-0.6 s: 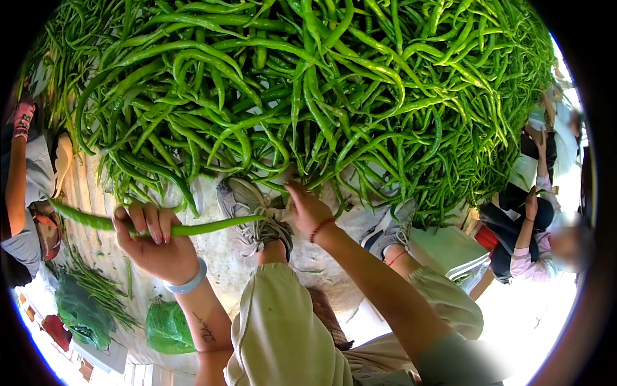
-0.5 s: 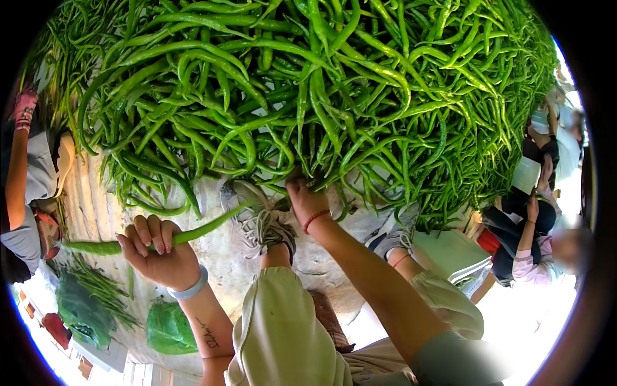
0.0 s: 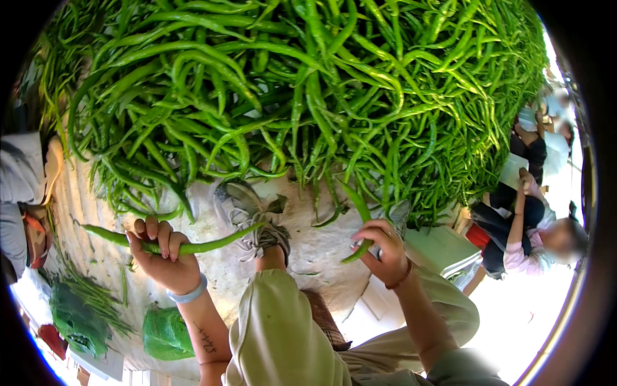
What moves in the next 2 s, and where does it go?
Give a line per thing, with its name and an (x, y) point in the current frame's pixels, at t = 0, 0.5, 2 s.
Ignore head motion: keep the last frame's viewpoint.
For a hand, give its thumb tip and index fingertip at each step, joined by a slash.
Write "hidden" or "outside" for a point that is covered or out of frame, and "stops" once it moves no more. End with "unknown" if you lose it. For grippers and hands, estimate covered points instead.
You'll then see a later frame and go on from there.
long green chili pepper: (174, 248) (198, 234) (262, 201)
curved green chili pepper: (365, 216) (461, 215) hidden
left hand: (128, 232)/(145, 241) (161, 214)/(183, 217) (277, 192)/(280, 175)
right hand: (360, 245)/(360, 239) (505, 241)/(492, 224) (410, 185)/(428, 165)

